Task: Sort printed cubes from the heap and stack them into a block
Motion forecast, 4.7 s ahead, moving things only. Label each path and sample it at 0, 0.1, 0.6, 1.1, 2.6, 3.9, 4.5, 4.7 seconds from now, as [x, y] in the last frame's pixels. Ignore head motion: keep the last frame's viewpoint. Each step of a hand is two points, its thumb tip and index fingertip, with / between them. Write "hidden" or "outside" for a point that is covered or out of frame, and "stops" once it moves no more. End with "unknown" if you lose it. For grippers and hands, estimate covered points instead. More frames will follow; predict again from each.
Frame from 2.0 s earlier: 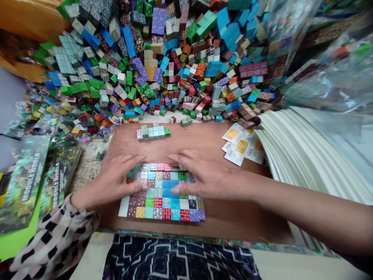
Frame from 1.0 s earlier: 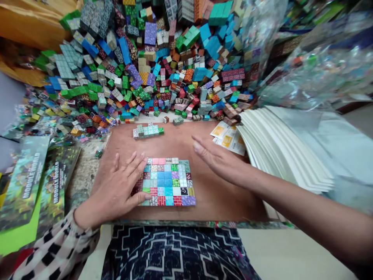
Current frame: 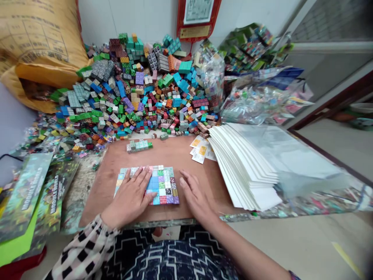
green speckled cube piece: [164, 137] [164, 137] [164, 137] [164, 137] [164, 137] hidden [173, 134] [174, 135]
right hand: [182, 180]/[178, 171] [182, 169]/[178, 162] [174, 133]/[172, 133] [172, 128]/[170, 129] [168, 166]/[162, 165] unknown

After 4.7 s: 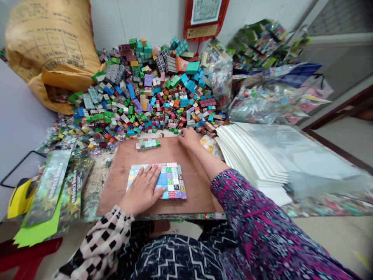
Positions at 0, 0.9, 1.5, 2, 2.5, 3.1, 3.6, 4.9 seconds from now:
green speckled cube piece: [181, 134] [183, 191] stops
light blue cube piece: hidden hidden [200, 120] [188, 153] [180, 175] [181, 178] stops
orange and blue cube piece: hidden hidden hidden hidden hidden hidden [198, 121] [180, 166]
right hand: [179, 137]/[180, 133] [191, 176]/[185, 160] [198, 123]/[204, 118] [186, 152]/[190, 147] [178, 174]/[180, 176] [198, 122]/[199, 116] [196, 124]/[200, 118] [179, 171]/[175, 164]

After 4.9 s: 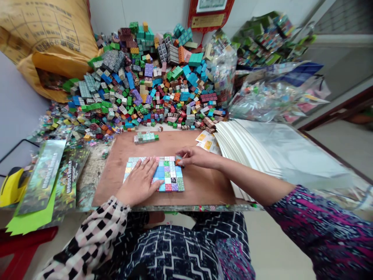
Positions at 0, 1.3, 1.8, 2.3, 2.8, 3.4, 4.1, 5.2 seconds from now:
black and white printed cube: hidden hidden [184, 163] [183, 160] [189, 157] stops
left hand: [163, 182]/[158, 162] [163, 181]/[157, 161] [163, 181]/[158, 161] [152, 175]/[151, 161] unknown
right hand: [177, 165]/[174, 158] [180, 161]/[175, 158] [186, 162]/[179, 156] [185, 163]/[183, 164] [183, 160]/[181, 151] [179, 164]/[180, 155] [169, 198]/[158, 158] [177, 167]/[182, 157]

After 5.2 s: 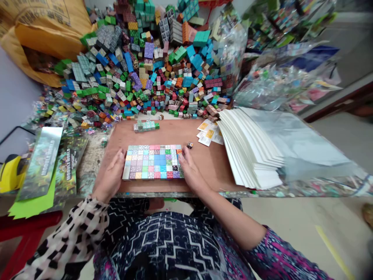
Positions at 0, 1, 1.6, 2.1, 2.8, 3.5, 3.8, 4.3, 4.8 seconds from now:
large block of multicolored printed cubes: [154, 162] [154, 161] [154, 162] [154, 162] [156, 162] [156, 162] [156, 162] [156, 163] [155, 147]
left hand: [123, 154]/[123, 148] [128, 154]/[127, 150] [137, 150]/[133, 163] [139, 151]/[138, 158] [138, 154]/[137, 159] [136, 156]/[140, 159] [137, 156]/[138, 159] [136, 157]/[138, 160] [136, 142]/[137, 141]
right hand: [178, 155]/[183, 146] [181, 151]/[182, 147] [170, 152]/[175, 162] [171, 151]/[177, 161] [176, 148]/[177, 162] [172, 157]/[174, 160] [171, 156]/[172, 157] [170, 157]/[169, 156] [169, 141]/[171, 140]

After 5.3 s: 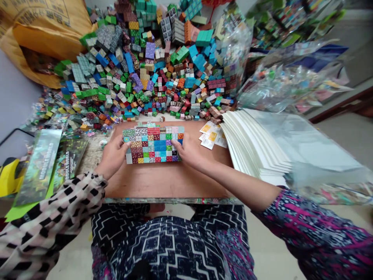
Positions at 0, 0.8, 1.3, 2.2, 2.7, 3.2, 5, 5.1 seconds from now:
large block of multicolored printed cubes: [153, 145] [155, 153] [154, 153] [154, 153] [154, 153] [150, 154] [155, 152] [155, 152]
left hand: [131, 142]/[133, 137] [128, 161]/[127, 152] [132, 162]/[123, 146] [135, 166]/[131, 149] [136, 167]/[131, 146] [139, 159]/[134, 137] [117, 127]/[126, 131] [118, 128]/[126, 132]
right hand: [173, 140]/[177, 139] [177, 159]/[185, 146] [176, 162]/[184, 147] [172, 166]/[170, 151] [172, 167]/[170, 151] [155, 166]/[154, 136] [162, 119]/[163, 118] [165, 121]/[162, 118]

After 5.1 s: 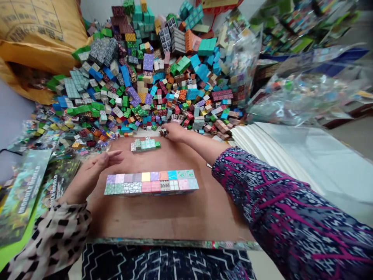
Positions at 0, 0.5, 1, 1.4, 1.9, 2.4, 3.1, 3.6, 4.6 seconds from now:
black and white printed cube: hidden hidden [179, 150] [179, 150] [179, 150] [179, 150] [179, 150] [176, 154] [111, 186]
dark brown printed cube: [164, 132] [168, 138] [174, 149] [174, 149] [174, 149] [174, 149] [174, 149] [171, 150] [111, 177]
gray-green cube piece: [199, 122] [199, 122] [196, 113] [197, 113] [189, 147] [184, 143] [178, 145] [178, 150] [116, 182]
left hand: [107, 153]/[119, 153] [110, 155]/[121, 158] [112, 158]/[119, 161] [113, 161]/[119, 162] [113, 162]/[120, 162] [114, 163]/[119, 163] [114, 163]/[119, 162] [111, 161]/[117, 162] [107, 193]/[110, 169]
right hand: [165, 136]/[161, 132] [168, 139]/[167, 138] [191, 120]/[201, 113] [195, 123]/[200, 118] [189, 152]/[186, 148] [188, 147]/[183, 145] [180, 152]/[170, 145] [181, 156]/[168, 149] [115, 195]/[114, 185]

